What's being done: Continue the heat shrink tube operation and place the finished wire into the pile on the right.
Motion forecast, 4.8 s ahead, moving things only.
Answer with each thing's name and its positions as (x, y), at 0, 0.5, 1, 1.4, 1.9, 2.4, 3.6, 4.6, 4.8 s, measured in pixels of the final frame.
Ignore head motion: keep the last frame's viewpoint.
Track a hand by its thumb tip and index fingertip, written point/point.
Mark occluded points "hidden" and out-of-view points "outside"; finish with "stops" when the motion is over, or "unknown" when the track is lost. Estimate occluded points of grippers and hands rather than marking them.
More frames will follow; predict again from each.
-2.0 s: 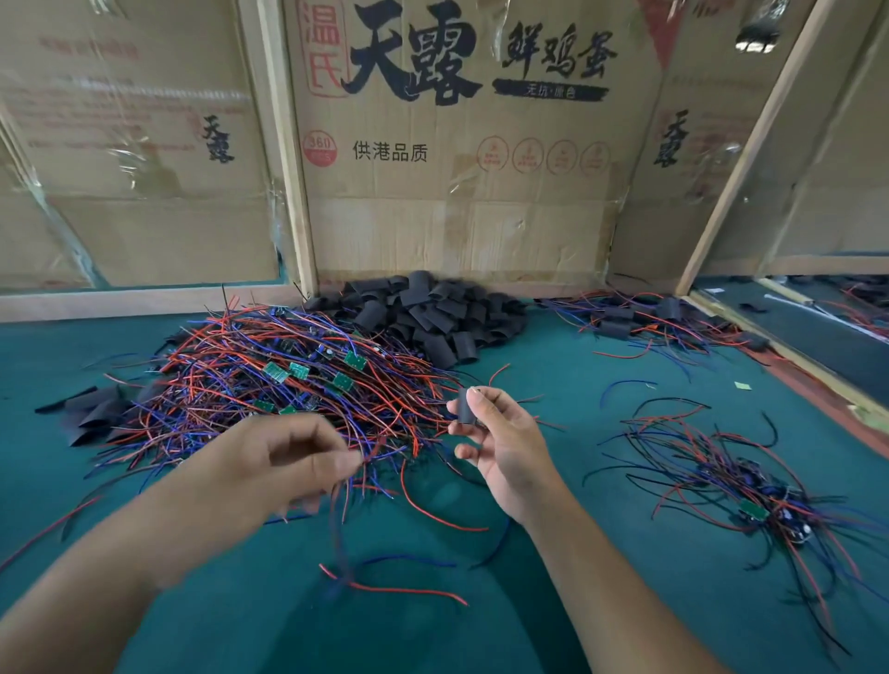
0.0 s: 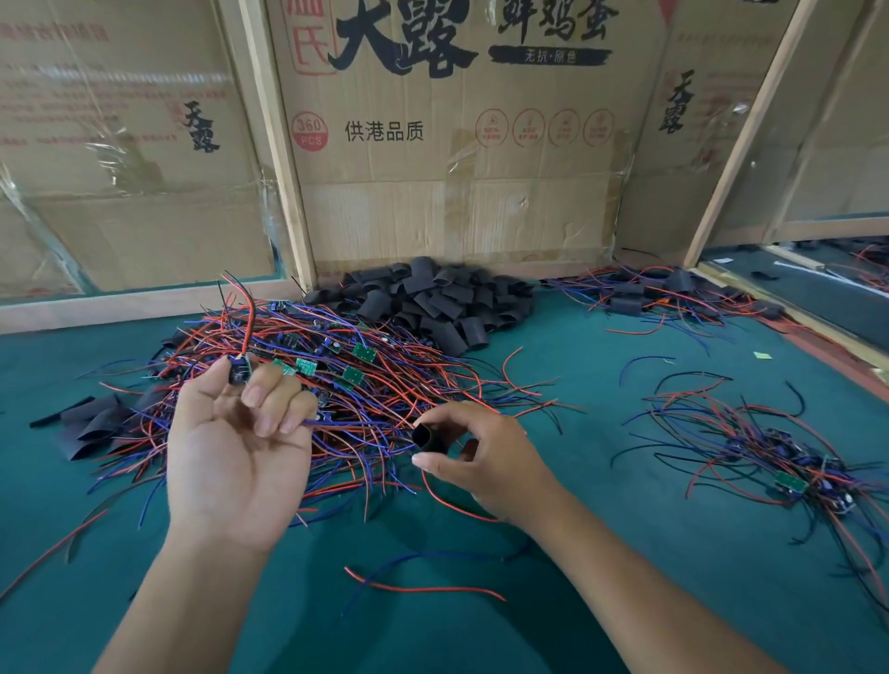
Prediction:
black heat shrink tube: (428, 438) (416, 445) (427, 430) (415, 443) (406, 461) (423, 437) (449, 414) (440, 425) (440, 428)
small circuit board with wires: hidden (236, 368) (260, 367) (263, 368) (268, 370) (360, 383) (422, 413) (416, 425) (415, 429)
right hand: (414, 457)/(415, 429) (396, 462)/(407, 441) (422, 443)/(410, 414) (418, 453)/(401, 421) (399, 476)/(391, 435) (403, 453)/(408, 418) (428, 434)/(430, 384) (425, 440)/(426, 387) (423, 444)/(423, 392)

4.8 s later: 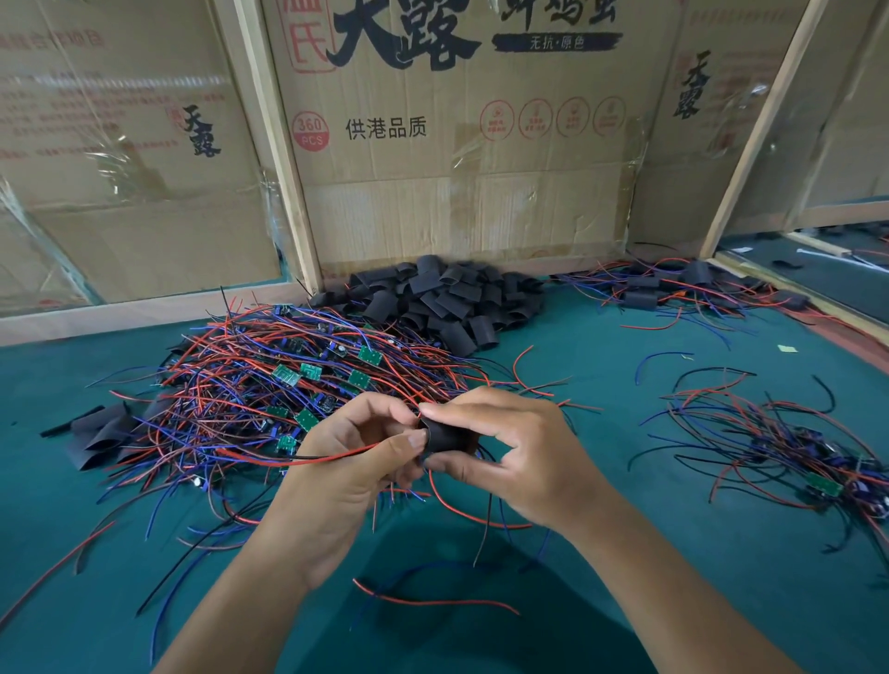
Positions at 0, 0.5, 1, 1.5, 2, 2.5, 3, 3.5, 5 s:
black heat shrink tube: (449, 435) (436, 445) (520, 339) hidden hidden hidden hidden hidden hidden
small circuit board with wires: (422, 436) (414, 445) (501, 338) hidden hidden hidden hidden hidden hidden
black heat shrink tube: (457, 338) (457, 338) (457, 338) (457, 338) (449, 330) (467, 373) (495, 408) (496, 412) (470, 414)
left hand: (429, 444)/(416, 430) (420, 451)/(412, 426) (392, 425)/(403, 418) (379, 415)/(395, 417) (389, 419)/(407, 422) (356, 413)/(363, 426) (299, 336)/(239, 347) (310, 343)/(251, 303) (310, 357)/(316, 347)
right hand: (431, 452)/(429, 398) (434, 456)/(420, 405) (512, 352)/(518, 332) (704, 264)/(700, 243) (441, 343)/(474, 338) (472, 344)/(463, 361) (505, 367)/(475, 381) (502, 369)/(471, 377) (456, 427)/(448, 398)

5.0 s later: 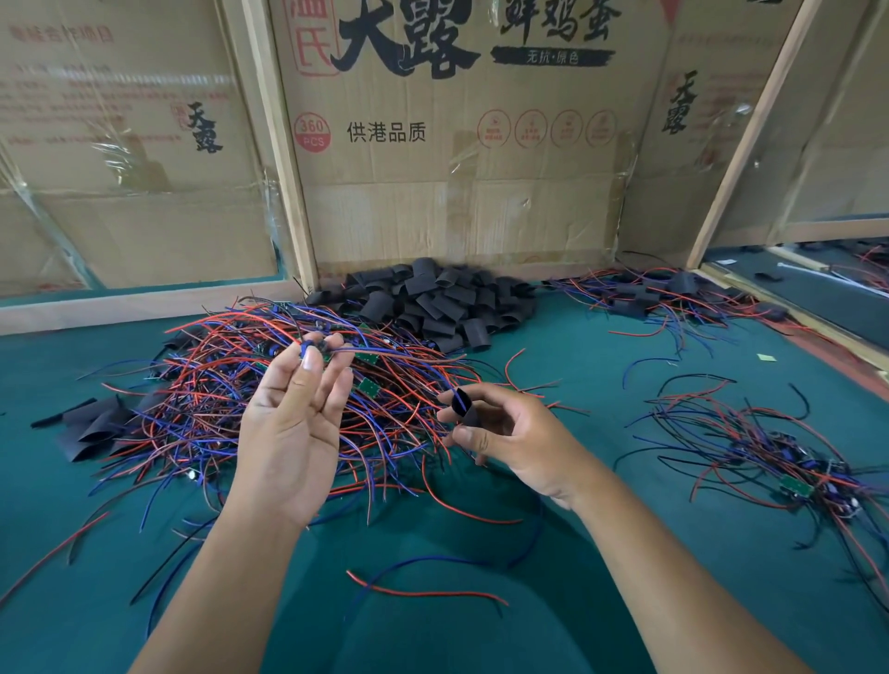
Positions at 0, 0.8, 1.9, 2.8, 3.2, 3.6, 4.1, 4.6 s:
black heat shrink tube: (467, 409) (496, 383) (477, 406) (460, 413) (459, 416) (448, 425) (446, 429) (551, 300)
small circuit board with wires: (314, 352) (334, 356) (408, 390) (429, 412) (426, 417) (422, 431) (424, 433) (529, 313)
left hand: (311, 352)/(316, 343) (330, 360)/(335, 347) (422, 406)/(400, 390) (432, 417)/(423, 417) (429, 423)/(418, 415) (425, 436)/(417, 432) (428, 434)/(430, 434) (443, 416)/(438, 414)
right hand: (450, 424)/(443, 396) (466, 399)/(472, 372) (442, 425)/(447, 387) (436, 433)/(432, 383) (436, 436)/(430, 378) (432, 446)/(423, 387) (444, 461)/(442, 426) (552, 330)/(559, 312)

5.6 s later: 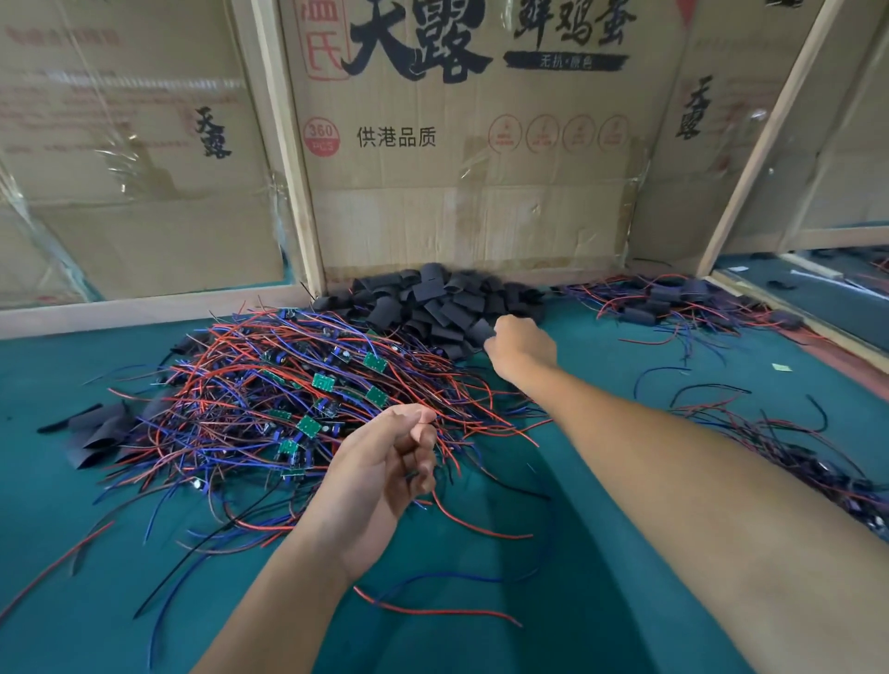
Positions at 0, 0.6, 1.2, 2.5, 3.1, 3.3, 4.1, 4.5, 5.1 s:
black heat shrink tube: (481, 332) (444, 426) (473, 424) (466, 421) (408, 474) (395, 505) (386, 512) (415, 482) (423, 476)
small circuit board with wires: hidden hidden (321, 431) (311, 354) (309, 357) (313, 357) (301, 356) (297, 360) (291, 360)
left hand: (419, 419)/(429, 419) (435, 414)/(437, 430) (339, 419)/(310, 418) (311, 367)/(291, 338) (312, 365)/(329, 345) (313, 366)/(340, 344) (300, 363)/(323, 341) (295, 365)/(315, 350) (288, 368)/(316, 346)
right hand: (496, 339)/(505, 349) (455, 408)/(469, 450) (464, 416)/(464, 409) (451, 437)/(459, 412) (397, 489)/(394, 465) (389, 518)/(376, 491) (382, 521)/(361, 487) (416, 481)/(384, 447) (424, 465)/(392, 440)

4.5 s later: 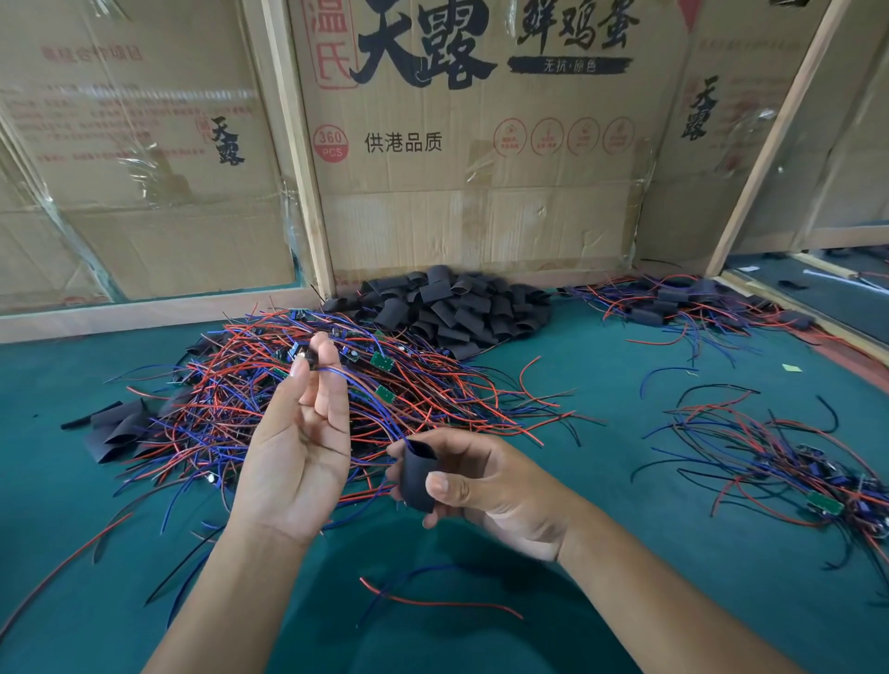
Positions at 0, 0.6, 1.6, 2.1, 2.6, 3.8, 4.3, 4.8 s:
black heat shrink tube: (418, 475) (426, 469) (452, 428) (460, 434) (472, 426) (466, 430) (459, 433) (456, 444)
small circuit board with wires: (306, 357) (300, 357) (374, 369) (411, 400) (436, 414) (437, 430) (431, 433) (429, 444)
left hand: (303, 362)/(322, 347) (297, 364)/(324, 345) (380, 384)/(381, 348) (429, 414)/(407, 393) (443, 434)/(432, 412) (439, 436)/(429, 430) (455, 451)/(450, 439) (442, 449)/(446, 441)
right hand: (419, 474)/(388, 441) (427, 457)/(396, 435) (433, 445)/(438, 412) (437, 449)/(442, 406) (446, 441)/(447, 403) (446, 441)/(440, 401) (444, 449)/(438, 402) (450, 458)/(448, 429)

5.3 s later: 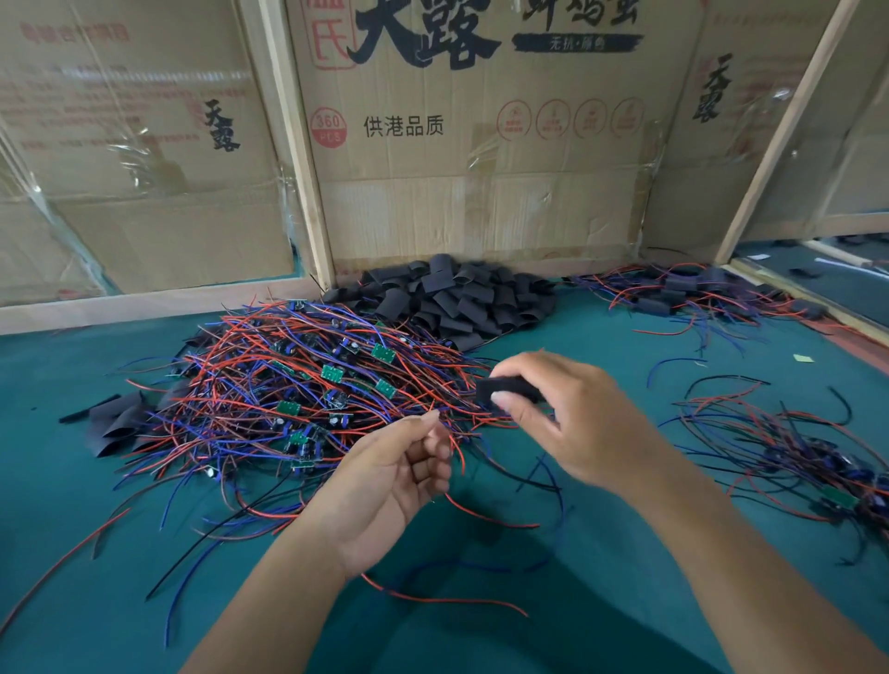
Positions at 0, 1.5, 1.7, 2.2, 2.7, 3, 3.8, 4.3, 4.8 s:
black heat shrink tube: hidden hidden (427, 318) (443, 404) (460, 419) (459, 419) (470, 400) (479, 390) (474, 387)
small circuit board with wires: hidden hidden hidden hidden hidden hidden (336, 408) (267, 343) (306, 368)
left hand: (443, 416)/(445, 436) (418, 409)/(420, 425) (414, 407)/(414, 422) (418, 401)/(423, 426) (391, 400)/(395, 415) (308, 434)/(307, 450) (346, 411)/(349, 392) (274, 332)/(278, 313) (303, 341)/(334, 332)
right hand: (496, 396)/(494, 382) (412, 329)/(417, 337) (420, 322)/(432, 316) (458, 405)/(451, 380) (445, 433)/(444, 409) (445, 433)/(447, 409) (457, 413)/(464, 395) (469, 402)/(473, 395) (467, 400)/(470, 384)

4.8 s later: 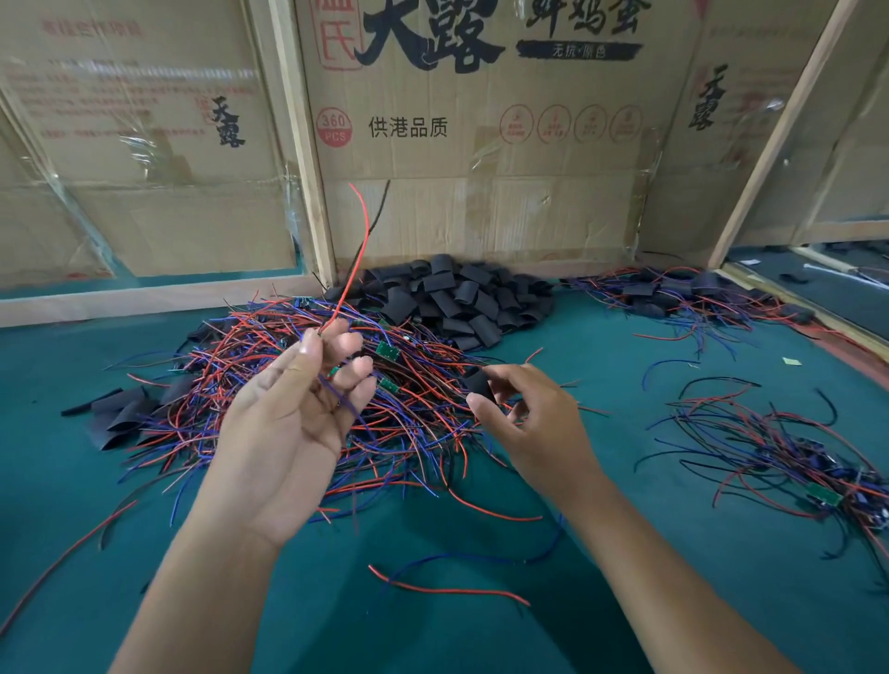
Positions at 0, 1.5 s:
black heat shrink tube: (478, 385) (430, 437)
left hand: (317, 338)/(346, 330) (304, 364)/(329, 364)
right hand: (471, 397)/(474, 383) (424, 453)/(423, 430)

